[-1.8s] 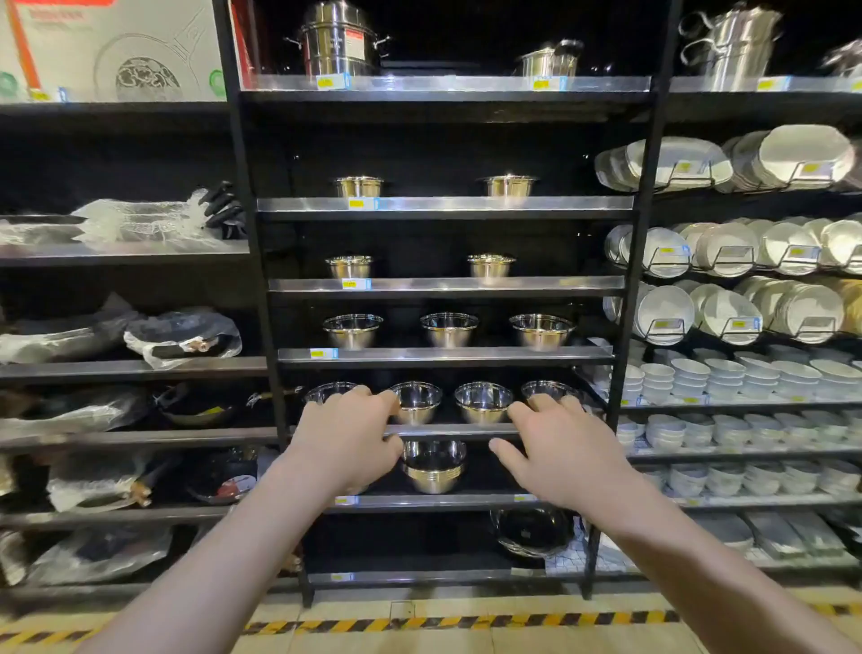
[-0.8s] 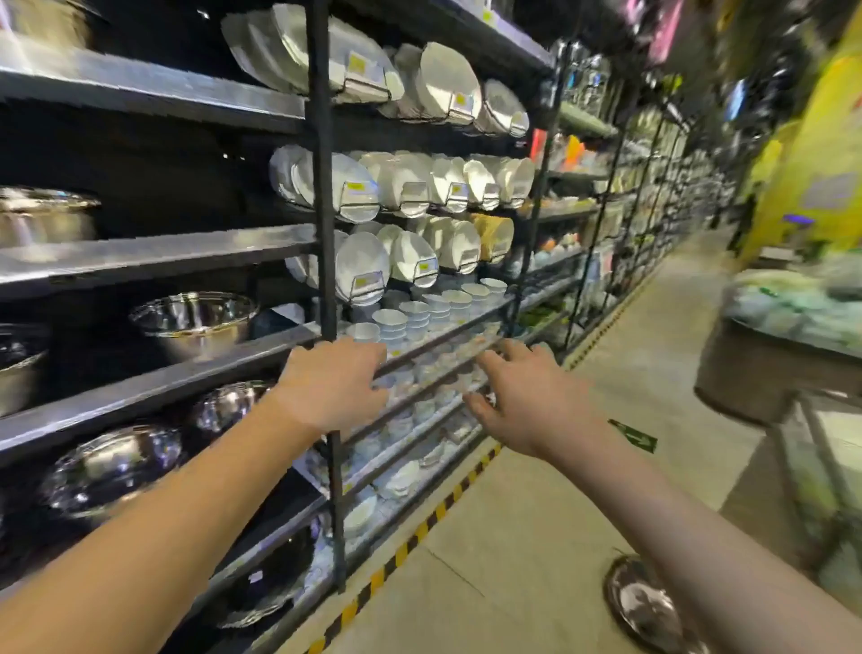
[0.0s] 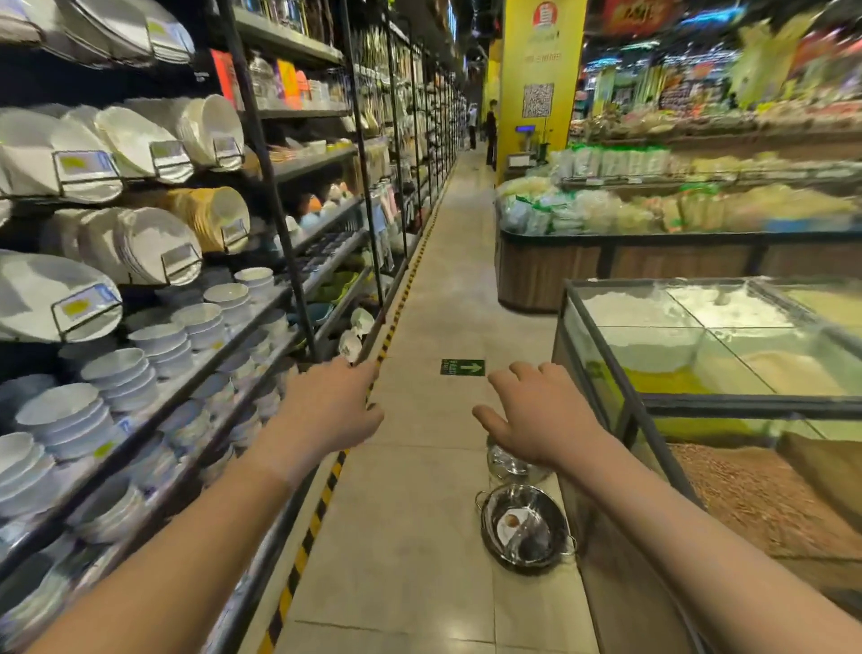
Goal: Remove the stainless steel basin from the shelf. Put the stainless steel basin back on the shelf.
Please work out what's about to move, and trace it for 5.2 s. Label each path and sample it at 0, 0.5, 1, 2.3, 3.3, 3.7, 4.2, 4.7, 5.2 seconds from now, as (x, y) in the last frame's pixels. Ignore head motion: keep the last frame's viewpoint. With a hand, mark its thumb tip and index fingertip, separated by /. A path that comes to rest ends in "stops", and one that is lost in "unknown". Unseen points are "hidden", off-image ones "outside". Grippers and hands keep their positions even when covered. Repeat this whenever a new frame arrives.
divided steel basin with paper label: (524, 526) (524, 526) (524, 526) (521, 521) (521, 404) (518, 341) (480, 339) (404, 355) (371, 426)
left hand: (383, 399)/(376, 373) (448, 312)/(446, 298) (482, 316)/(480, 308) (499, 518)/(493, 501) (496, 390)/(488, 373) (492, 321)/(482, 302) (447, 315)/(427, 305) (368, 348)/(343, 346) (365, 431)/(326, 450)
right hand: (475, 408)/(500, 395) (508, 323)/(525, 311) (538, 320)/(549, 309) (542, 516)/(555, 507) (544, 398)/(563, 385) (545, 329)/(565, 315) (503, 313)/(513, 305) (422, 326)/(418, 320) (374, 388)/(351, 386)

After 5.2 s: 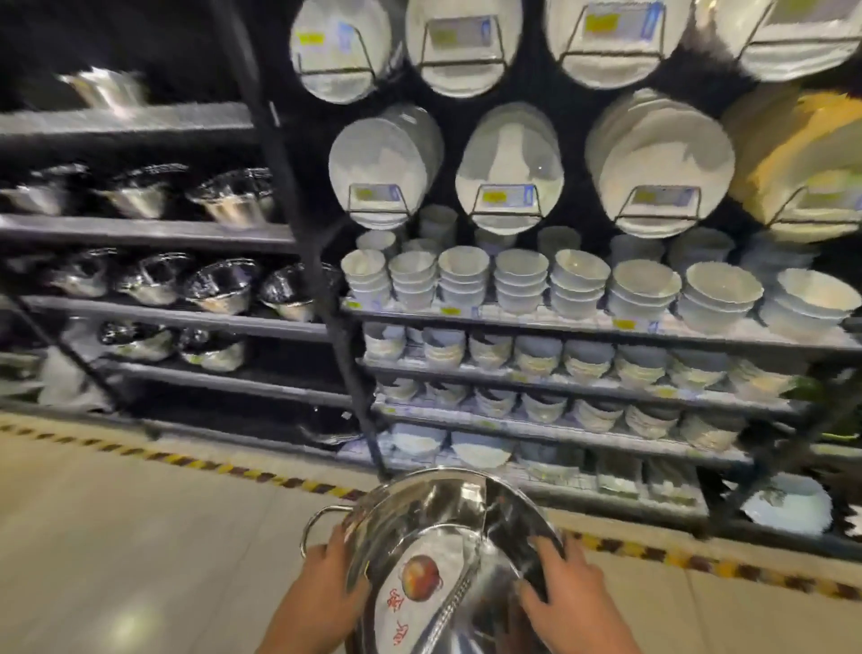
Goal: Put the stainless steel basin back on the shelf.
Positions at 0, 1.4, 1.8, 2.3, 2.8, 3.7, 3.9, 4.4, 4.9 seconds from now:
divided steel basin with paper label: (451, 577) outside outside outside outside outside outside (28, 382) (97, 395)
left hand: (378, 563)/(359, 506) outside outside outside outside outside outside (72, 424)/(79, 414) (128, 417)/(130, 405)
right hand: (510, 573)/(524, 523) (10, 413)/(11, 401) outside outside outside outside (1, 384)/(29, 373) (116, 416)/(136, 409) (172, 413)/(186, 403)

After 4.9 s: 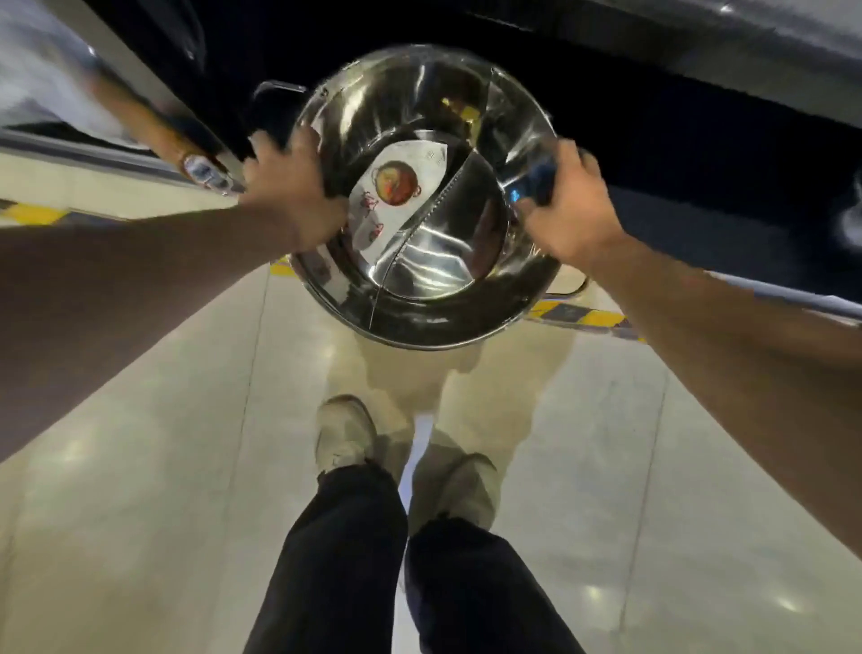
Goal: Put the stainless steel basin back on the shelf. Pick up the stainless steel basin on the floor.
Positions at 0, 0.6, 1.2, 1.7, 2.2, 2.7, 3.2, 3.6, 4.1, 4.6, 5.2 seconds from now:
divided steel basin with paper label: (424, 197) (412, 54) hidden hidden hidden hidden hidden hidden hidden hidden hidden
left hand: (338, 203)/(302, 140) (346, 270)/(322, 223) (353, 219)/(342, 149) unknown
right hand: (519, 203)/(539, 154) (474, 293)/(508, 243) (516, 258)/(512, 199) unknown

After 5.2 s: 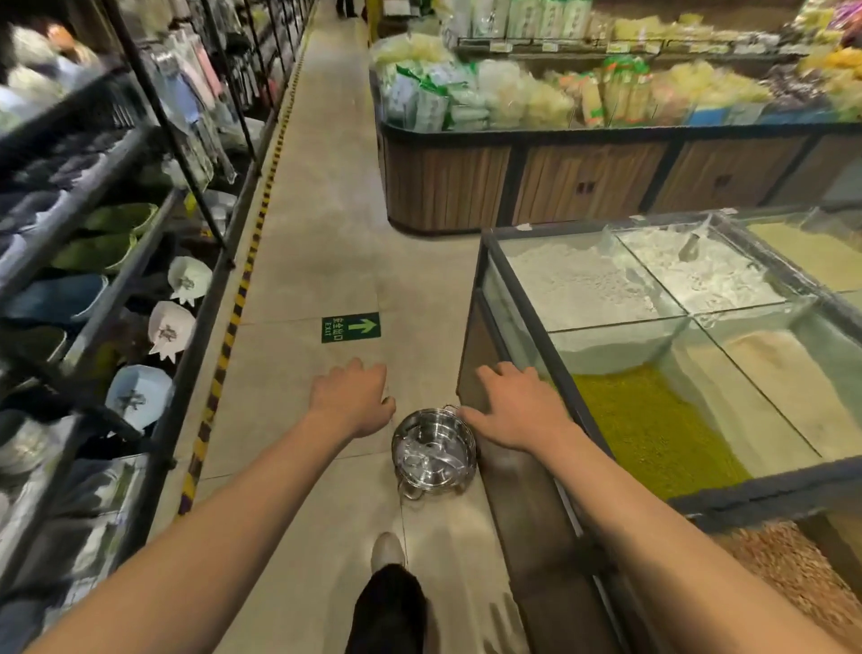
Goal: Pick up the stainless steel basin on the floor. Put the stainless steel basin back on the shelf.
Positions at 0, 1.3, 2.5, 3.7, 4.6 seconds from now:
steel basin with ringed bottom: (434, 450) (431, 443) (400, 274) (288, 334) outside
left hand: (391, 388)/(375, 371) (415, 441)/(403, 430) (371, 247)/(347, 244) (246, 311)/(203, 342) outside
right hand: (457, 401)/(480, 372) (445, 446)/(461, 432) (416, 245)/(449, 232) (293, 293)/(302, 264) outside

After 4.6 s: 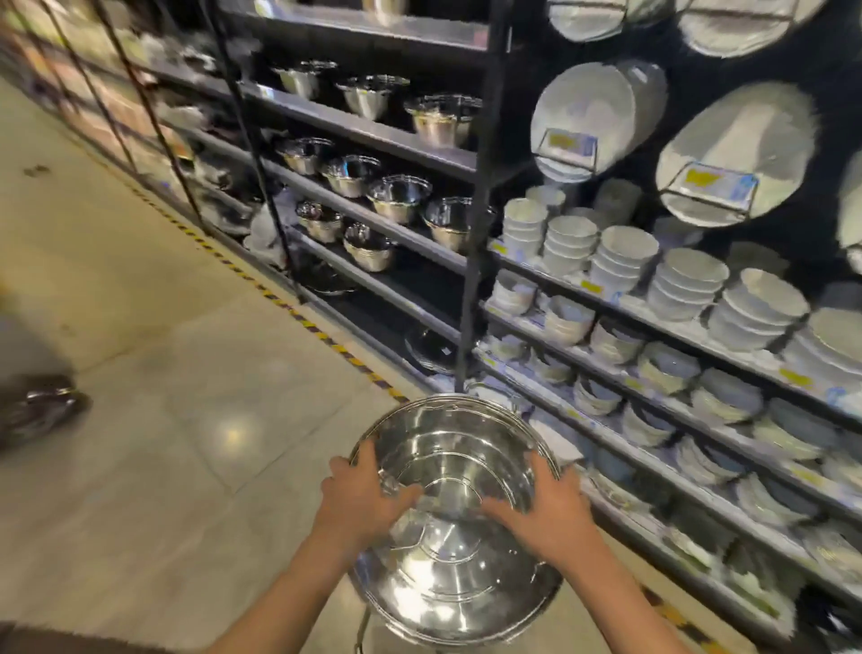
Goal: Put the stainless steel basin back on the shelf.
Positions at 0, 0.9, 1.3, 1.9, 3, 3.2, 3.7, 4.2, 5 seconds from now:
steel basin with ringed bottom: (455, 519) (293, 323) (284, 274) (350, 255) (406, 288) (412, 289) (406, 274) (415, 279) (417, 274)
left hand: (417, 479)/(369, 437) (261, 323)/(217, 332) (261, 265)/(235, 269) (340, 245)/(330, 246) (402, 271)/(395, 267) (406, 270)/(401, 268) (387, 291)/(392, 275) (400, 280)/(403, 275) (397, 286)/(407, 279)
right hand: (473, 494)/(517, 452) (304, 305)/(319, 280) (299, 261)/(322, 246) (365, 257)/(392, 266) (423, 277)/(444, 291) (433, 283)/(442, 296) (400, 299)/(431, 299) (422, 293)/(440, 292) (406, 303)/(424, 294)

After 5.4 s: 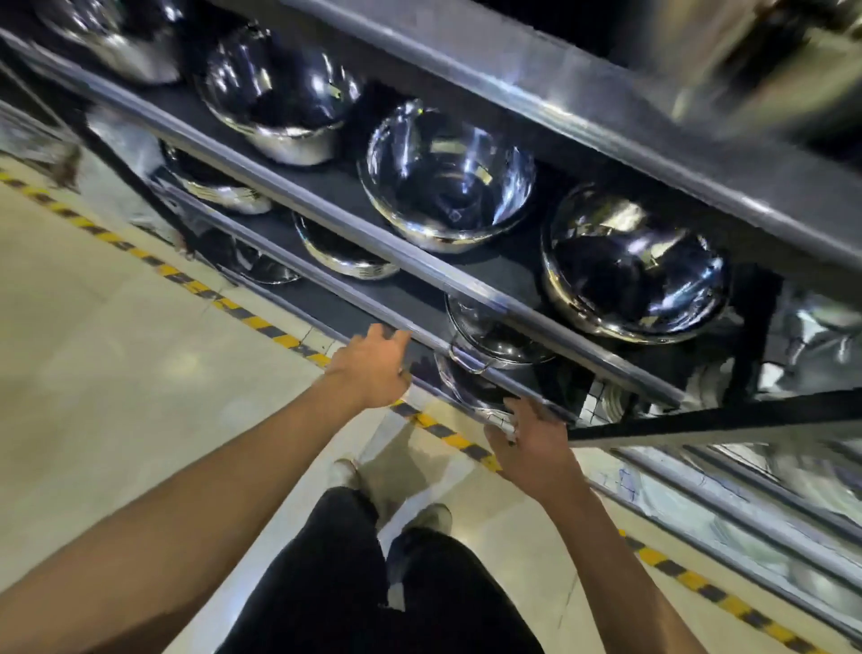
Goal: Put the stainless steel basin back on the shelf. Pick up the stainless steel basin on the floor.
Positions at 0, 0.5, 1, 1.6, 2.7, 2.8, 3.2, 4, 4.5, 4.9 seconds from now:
left hand: (401, 370)/(391, 341) (104, 325)/(82, 307) outside outside outside outside outside outside outside outside
right hand: (489, 428)/(506, 405) (190, 312)/(246, 262) outside outside outside outside outside outside outside outside

